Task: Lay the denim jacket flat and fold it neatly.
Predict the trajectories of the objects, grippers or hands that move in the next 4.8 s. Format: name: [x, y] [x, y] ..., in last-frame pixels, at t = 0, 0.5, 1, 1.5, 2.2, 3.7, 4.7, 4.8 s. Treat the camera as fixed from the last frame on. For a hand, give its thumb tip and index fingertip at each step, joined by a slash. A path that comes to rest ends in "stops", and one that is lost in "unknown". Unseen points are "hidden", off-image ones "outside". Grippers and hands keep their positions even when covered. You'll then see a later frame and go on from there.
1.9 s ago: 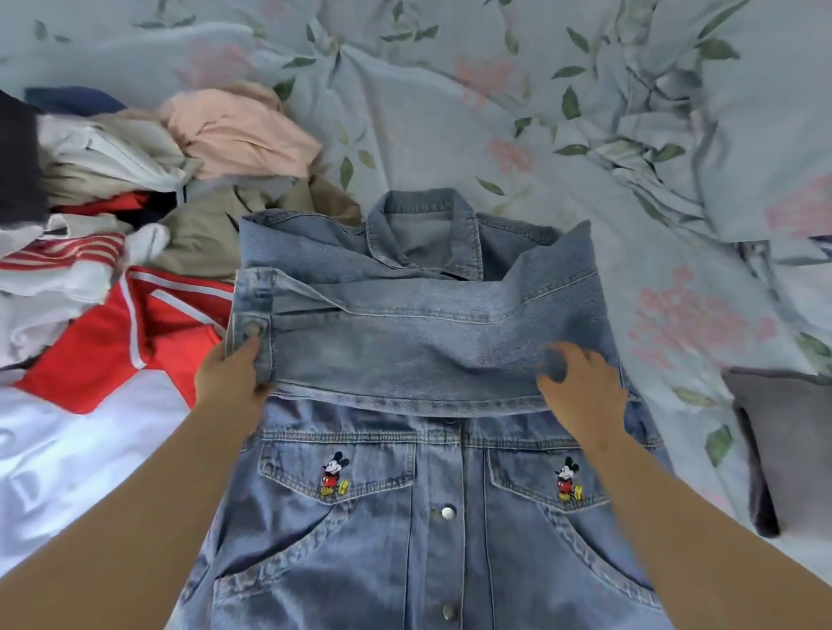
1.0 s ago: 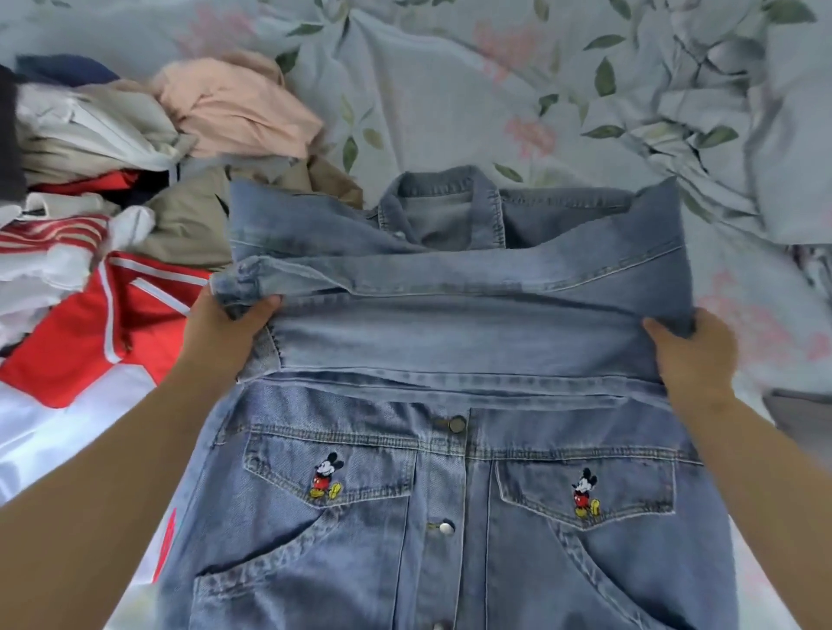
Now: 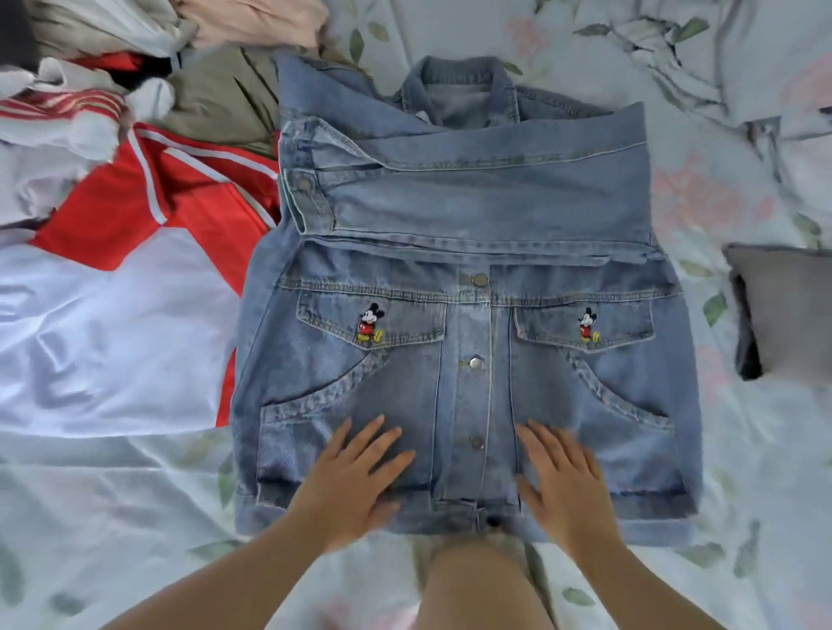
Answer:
blue denim jacket: [471, 305] [472, 302] [477, 273] [496, 238] [467, 181] [484, 362] [502, 301] [491, 325]
left hand: [396, 504]/[395, 463] [358, 512]/[392, 471] [382, 372]/[398, 348] [359, 226]/[386, 213] [412, 279]/[438, 212] [365, 298]/[367, 253] [364, 180]/[409, 127] [381, 224]/[410, 155]
right hand: [518, 476]/[523, 437] [556, 561]/[528, 491] [588, 404]/[581, 392] [622, 270]/[604, 243] [503, 284]/[501, 215] [539, 298]/[546, 276] [649, 179]/[639, 156] [611, 218]/[607, 170]

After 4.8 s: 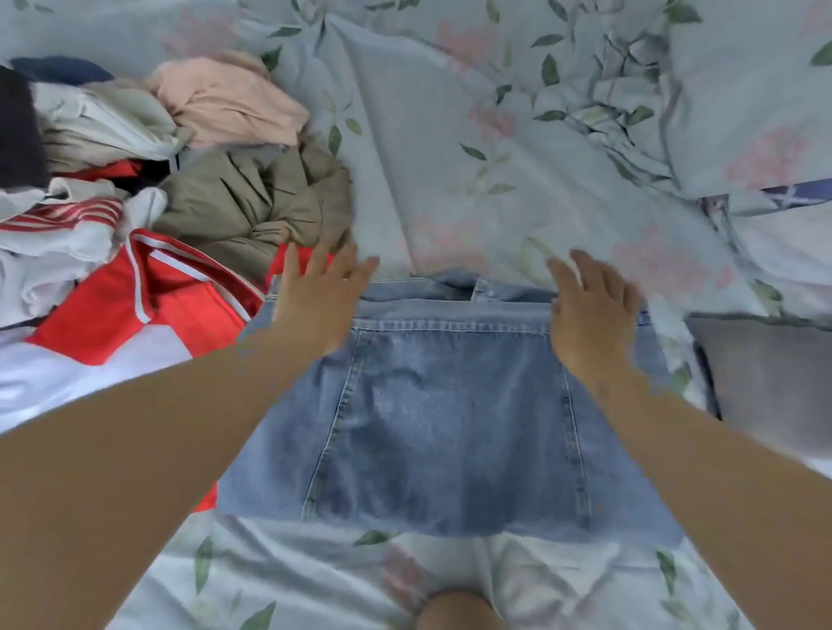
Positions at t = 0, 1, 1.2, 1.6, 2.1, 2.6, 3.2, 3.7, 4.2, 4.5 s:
blue denim jacket: [452, 409] [479, 413] [477, 402] [475, 401] [477, 421] [579, 249] [444, 551] [450, 513] [450, 498] [445, 550]
left hand: [348, 313]/[373, 251] [460, 360]/[469, 272] [456, 355]/[464, 263] [461, 351]/[444, 323] [466, 351]/[465, 329] [396, 209]/[398, 178] [323, 529]/[312, 523] [362, 464]/[340, 431] [388, 473]/[365, 467] [363, 487]/[349, 477]
right hand: [562, 305]/[555, 260] [474, 454]/[473, 501] [468, 457]/[457, 490] [467, 458]/[475, 517] [489, 480]/[486, 480] [708, 221]/[683, 231] [559, 556]/[556, 567] [549, 489]/[561, 493] [529, 478]/[546, 491] [551, 476]/[562, 486]

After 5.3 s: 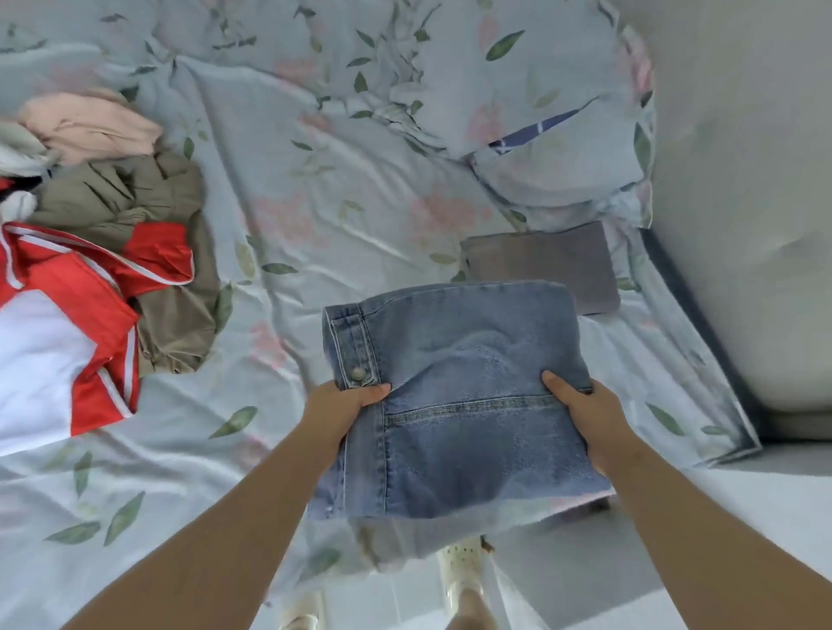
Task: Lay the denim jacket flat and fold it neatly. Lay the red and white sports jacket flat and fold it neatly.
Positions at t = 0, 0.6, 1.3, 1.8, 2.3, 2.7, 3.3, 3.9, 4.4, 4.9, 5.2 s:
blue denim jacket: [462, 400] [648, 391] hidden hidden hidden hidden hidden hidden hidden hidden hidden
red and white sports jacket: [58, 344] [58, 344] [58, 344] [58, 344] [58, 344] [55, 379] outside [56, 317] [75, 337] [72, 348] [78, 321]
left hand: [392, 390]/[375, 388] [503, 394]/[482, 365] [3, 452]/[21, 401] outside outside outside outside outside outside outside unknown
right hand: [538, 372]/[545, 382] [602, 383]/[630, 362] [110, 447]/[151, 393] outside/[31, 399] [32, 381]/[62, 366] [99, 333]/[133, 320] [18, 283]/[7, 308] outside outside outside outside

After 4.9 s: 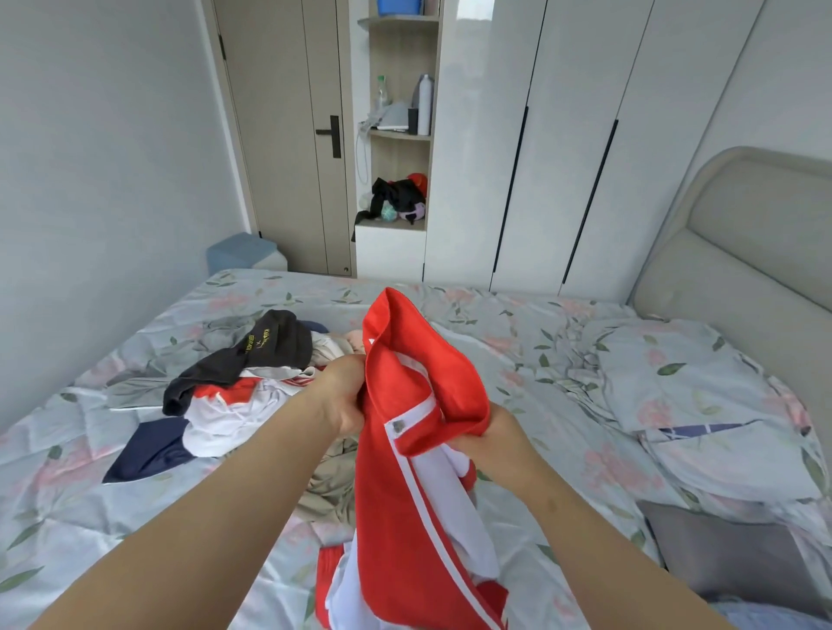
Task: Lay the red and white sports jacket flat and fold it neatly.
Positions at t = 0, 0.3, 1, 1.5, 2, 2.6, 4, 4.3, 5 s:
red and white sports jacket: [416, 487] [433, 471] [452, 447] [450, 483] [451, 470] [460, 469] outside [486, 535] [476, 497]
left hand: [392, 363]/[417, 376] [401, 333]/[416, 367] [381, 355]/[388, 357] [394, 418]/[383, 389] [356, 358]/[344, 374] [357, 343]/[355, 361] [333, 364]/[305, 376] [416, 356]/[396, 370] [426, 422]/[421, 406]
right hand: [432, 434]/[439, 419] [490, 352]/[482, 351] [499, 373]/[491, 369] [510, 403]/[502, 392] [508, 362]/[501, 375] [530, 372]/[536, 393] [614, 396]/[607, 424] [609, 373]/[615, 386] [530, 426]/[538, 411]

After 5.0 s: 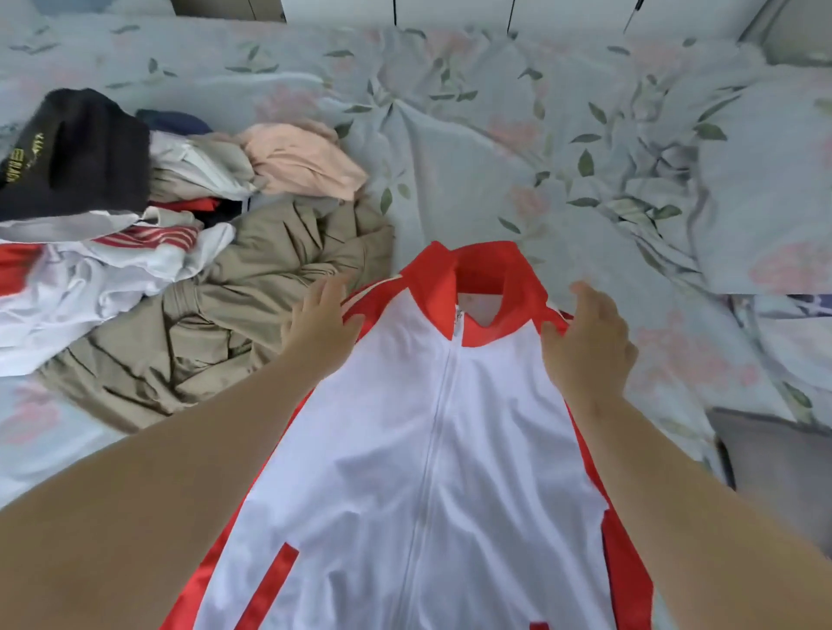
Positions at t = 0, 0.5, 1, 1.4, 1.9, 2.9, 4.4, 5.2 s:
red and white sports jacket: [435, 455] [420, 482] [401, 501] [381, 475] [400, 469] [431, 508] [430, 490] [425, 492]
left hand: [354, 313]/[346, 280] [245, 465]/[239, 431] [195, 453]/[190, 449] [125, 371]/[109, 361] [163, 463]/[149, 470] [376, 468]/[374, 470] [427, 431]/[420, 422] [233, 406]/[291, 397]
right hand: [553, 321]/[573, 288] [348, 495]/[363, 445] [325, 512]/[356, 453] [310, 515]/[361, 451] [309, 516]/[360, 450] [472, 497]/[506, 468] [621, 511]/[639, 504] [460, 517]/[451, 499]

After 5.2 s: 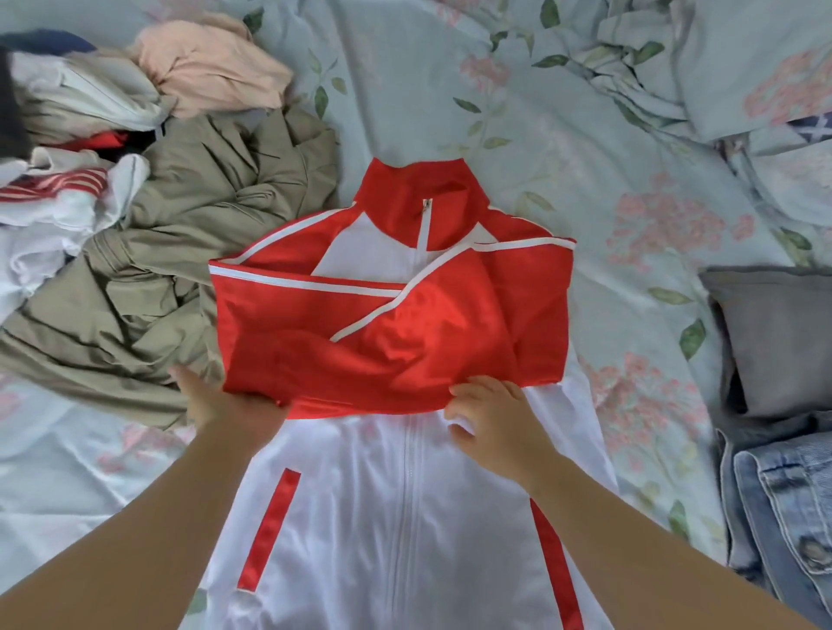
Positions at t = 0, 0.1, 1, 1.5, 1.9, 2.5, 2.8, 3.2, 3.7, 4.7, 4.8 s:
red and white sports jacket: [410, 403] [409, 400] [414, 394] [415, 395] [415, 420] [411, 427] [410, 429] [409, 417] [412, 385] [417, 281] [424, 290]
left hand: [187, 353]/[254, 336] [236, 334]/[269, 337] [252, 325]/[244, 321] [265, 351]/[263, 312] [395, 549]/[404, 513] outside outside outside/[382, 614] [323, 417]/[338, 407] [333, 393]/[368, 358] [353, 386]/[386, 358]
right hand: [450, 421]/[440, 406] [470, 392]/[463, 374] [500, 356]/[514, 319] [494, 354]/[511, 311] [471, 583]/[461, 518] outside outside [480, 623]/outside [535, 446]/[536, 444] [487, 375]/[462, 347] [496, 387]/[472, 365]

